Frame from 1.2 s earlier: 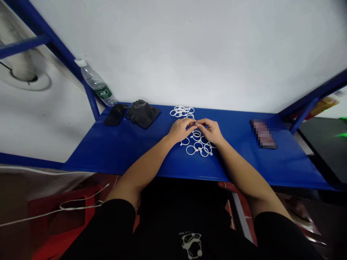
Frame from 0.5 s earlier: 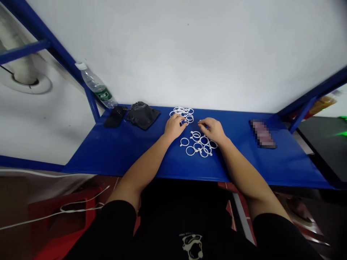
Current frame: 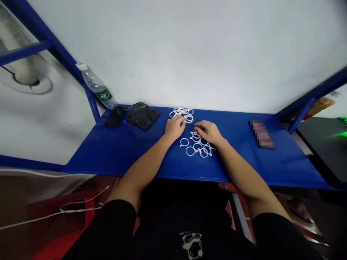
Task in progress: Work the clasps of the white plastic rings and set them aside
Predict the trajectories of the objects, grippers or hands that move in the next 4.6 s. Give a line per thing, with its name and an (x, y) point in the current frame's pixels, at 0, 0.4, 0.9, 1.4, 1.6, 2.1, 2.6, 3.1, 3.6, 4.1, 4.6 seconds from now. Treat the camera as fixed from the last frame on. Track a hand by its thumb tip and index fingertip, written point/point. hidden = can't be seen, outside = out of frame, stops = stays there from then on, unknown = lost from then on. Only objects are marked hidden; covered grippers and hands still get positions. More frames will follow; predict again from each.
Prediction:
white plastic clasp ring: (184, 121) (193, 128) (195, 130) (195, 130) (193, 130) (190, 135) hidden hidden hidden hidden hidden
white plastic clasp ring: hidden hidden hidden hidden (190, 120) (190, 120) (190, 124) (195, 122) (198, 122) stops
white plastic clasp ring: hidden hidden hidden hidden hidden hidden hidden (189, 117) (189, 117) (190, 118) (188, 126)
left hand: (183, 123)/(186, 121) (191, 126)/(194, 121) (194, 125)/(192, 124) (195, 125)/(192, 125) (192, 124)/(192, 124) (187, 126)/(189, 120) (187, 126)/(189, 126) (191, 126)/(193, 122) (191, 125)/(192, 124) (191, 126)/(192, 120) (192, 128)/(190, 122)
right hand: (195, 128)/(193, 126) (195, 127)/(191, 125) (195, 126)/(195, 127) (195, 126)/(195, 126) (194, 128)/(193, 124) (197, 127)/(195, 127) (194, 130)/(192, 126) (195, 127)/(191, 120) (194, 128)/(190, 120) (196, 125)/(193, 119) (201, 126)/(197, 113)

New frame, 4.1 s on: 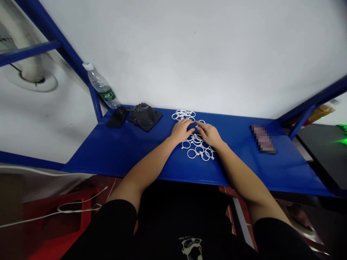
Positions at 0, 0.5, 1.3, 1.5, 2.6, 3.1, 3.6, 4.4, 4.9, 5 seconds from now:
white plastic clasp ring: (191, 121) (190, 128) (193, 127) (194, 129) (197, 130) hidden hidden hidden hidden hidden
white plastic clasp ring: hidden hidden hidden hidden (192, 114) (193, 114) (196, 124) (198, 128) (203, 128) (204, 127)
white plastic clasp ring: hidden hidden hidden hidden hidden (190, 114) (196, 123) (198, 124) (194, 123) (190, 118)
left hand: (193, 129)/(194, 122) (194, 130)/(191, 124) (191, 130)/(196, 130) (195, 130)/(196, 131) (196, 128)/(197, 129) (198, 134)/(199, 134) (195, 130)/(194, 123) (192, 127)/(195, 126) (187, 121)/(191, 121) (184, 118)/(187, 119)
right hand: (197, 128)/(195, 121) (202, 128)/(199, 116) (201, 127)/(197, 124) (199, 128)/(197, 128) (200, 129)/(198, 130) (194, 119)/(192, 116) (200, 126)/(201, 127) (203, 125)/(203, 129) (205, 123)/(204, 128) (206, 122)/(206, 127)

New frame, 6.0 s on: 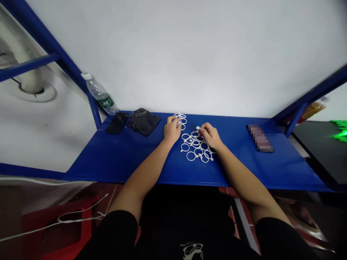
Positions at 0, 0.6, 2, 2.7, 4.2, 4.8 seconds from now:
white plastic clasp ring: (182, 126) hidden (180, 126) (184, 127) (195, 132) hidden
left hand: (180, 123)/(181, 120) (194, 130)/(195, 129) (196, 130)/(197, 130) (180, 126)/(179, 127) (195, 130)/(195, 131) (175, 125)/(173, 116)
right hand: (199, 127)/(201, 131) (196, 132)/(196, 136) (199, 130)/(198, 131) (199, 130)/(198, 132) (197, 130)/(193, 129) (198, 131)/(197, 132)

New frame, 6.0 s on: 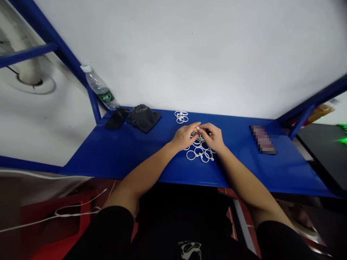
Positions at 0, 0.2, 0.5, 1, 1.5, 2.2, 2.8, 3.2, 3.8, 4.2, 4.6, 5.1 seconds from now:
white plastic clasp ring: hidden hidden hidden (179, 120) (179, 120) (182, 121) (202, 131) (200, 133) (197, 133) hidden hidden hidden
white plastic clasp ring: hidden hidden hidden hidden hidden hidden (184, 122) (184, 122) (184, 122) (184, 122) (185, 125) (194, 127)
white plastic clasp ring: hidden hidden hidden (184, 120) (184, 120) (189, 121) (192, 122) stops
left hand: (198, 133)/(201, 123) (199, 133)/(200, 127) (196, 131)/(199, 127) (196, 130)/(200, 128) (187, 125)/(187, 120) (180, 119)/(183, 115) (197, 133)/(202, 127) (199, 133)/(200, 129) (197, 130)/(197, 134) (185, 127)/(190, 120) (185, 127)/(188, 123) (196, 124)/(195, 124)
right hand: (199, 130)/(197, 129) (200, 130)/(199, 131) (199, 130)/(198, 131) (199, 130)/(200, 131) (202, 129)/(201, 130) (199, 131)/(197, 132) (201, 130)/(197, 127) (201, 131)/(198, 131) (198, 132)/(198, 136) (203, 129)/(206, 134) (202, 127)/(201, 128) (195, 133)/(191, 129)

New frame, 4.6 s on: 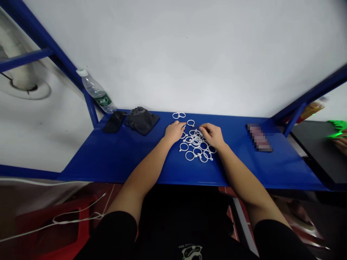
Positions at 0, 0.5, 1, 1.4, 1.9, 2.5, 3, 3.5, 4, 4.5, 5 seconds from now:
white plastic clasp ring: (183, 126) (192, 128) (193, 126) (196, 132) (196, 133) hidden hidden hidden hidden hidden hidden
white plastic clasp ring: (190, 123) (190, 123) (190, 123) (190, 123) (190, 123) (191, 124) (198, 126) (195, 132) hidden hidden hidden
white plastic clasp ring: (182, 115) (182, 115) (182, 115) (182, 115) (182, 115) (182, 115) (182, 115) (182, 115) (182, 115) (180, 121) (181, 122)
white plastic clasp ring: (176, 116) (176, 116) (176, 116) (176, 116) (176, 116) (176, 116) (176, 116) (176, 116) (176, 116) (173, 120) (175, 124)
left hand: (183, 127)/(186, 124) (194, 125)/(193, 125) (194, 127)/(191, 124) (197, 131)/(195, 130) (195, 131)/(193, 132) (193, 132)/(193, 132) (191, 130)/(191, 129) (192, 131)/(193, 133) (186, 128)/(188, 130) (181, 124)/(180, 119) (187, 128)/(187, 125)
right hand: (200, 128)/(199, 129) (193, 134)/(190, 130) (196, 133)/(193, 131) (197, 131)/(194, 131) (197, 130)/(193, 131) (199, 124)/(192, 124) (198, 125)/(193, 124) (194, 130)/(194, 132) (193, 119)/(191, 120) (184, 123)/(182, 123) (197, 124)/(195, 123)

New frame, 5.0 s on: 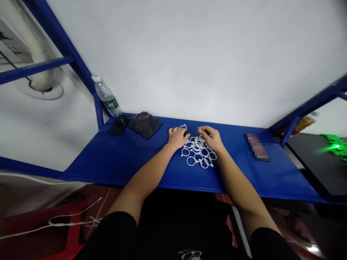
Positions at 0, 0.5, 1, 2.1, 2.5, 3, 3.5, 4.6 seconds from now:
white plastic clasp ring: (183, 128) (195, 135) hidden hidden hidden hidden hidden hidden
white plastic clasp ring: (178, 129) (182, 132) (186, 136) (195, 136) hidden hidden hidden hidden
left hand: (189, 134)/(188, 131) (194, 136)/(194, 139) (186, 135)/(187, 135) (193, 134)/(195, 131) (196, 139)/(193, 136) (196, 144)/(196, 138) (192, 137)/(193, 138) (194, 141)/(195, 137)
right hand: (199, 130)/(197, 129) (196, 135)/(192, 136) (197, 137)/(195, 137) (195, 137)/(193, 137) (197, 137)/(196, 130) (191, 138)/(189, 131) (204, 132)/(200, 128) (202, 135)/(198, 133)

